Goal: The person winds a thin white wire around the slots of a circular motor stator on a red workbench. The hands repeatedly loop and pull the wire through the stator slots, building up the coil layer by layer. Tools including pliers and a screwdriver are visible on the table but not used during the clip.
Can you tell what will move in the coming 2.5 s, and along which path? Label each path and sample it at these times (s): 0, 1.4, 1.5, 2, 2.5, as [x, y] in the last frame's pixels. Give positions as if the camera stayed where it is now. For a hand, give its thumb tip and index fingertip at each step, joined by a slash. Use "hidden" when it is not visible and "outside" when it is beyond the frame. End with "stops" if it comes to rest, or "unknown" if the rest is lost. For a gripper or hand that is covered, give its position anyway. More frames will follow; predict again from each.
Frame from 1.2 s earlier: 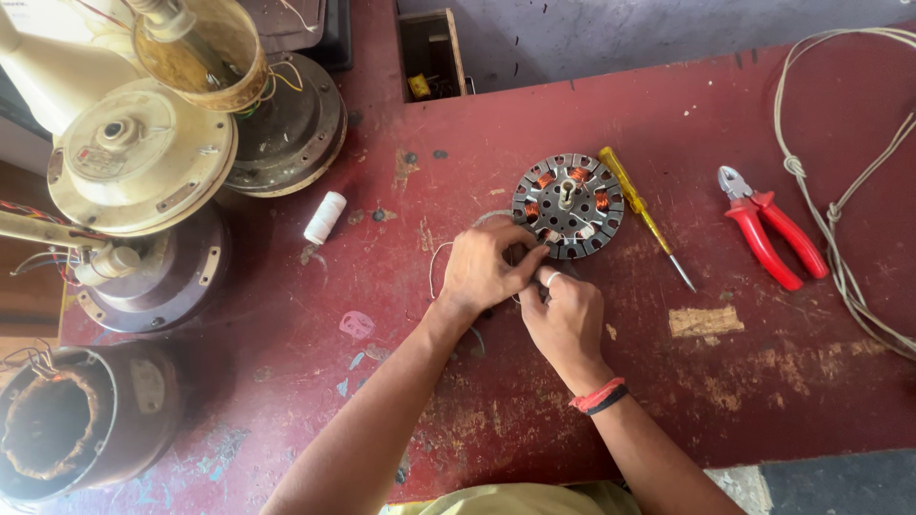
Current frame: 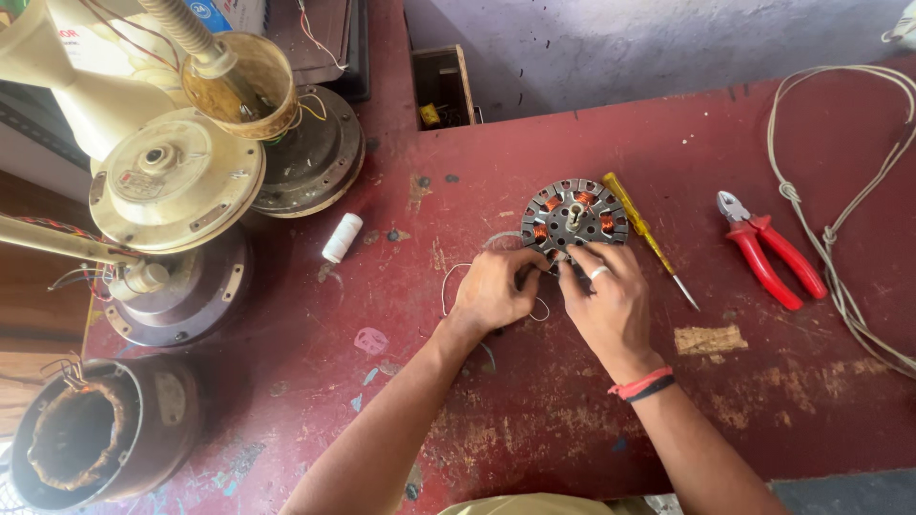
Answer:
left hand: [534, 275]/[544, 263] [540, 282]/[546, 265] [541, 281]/[545, 264] [546, 296]/[545, 286] [545, 286]/[541, 286]

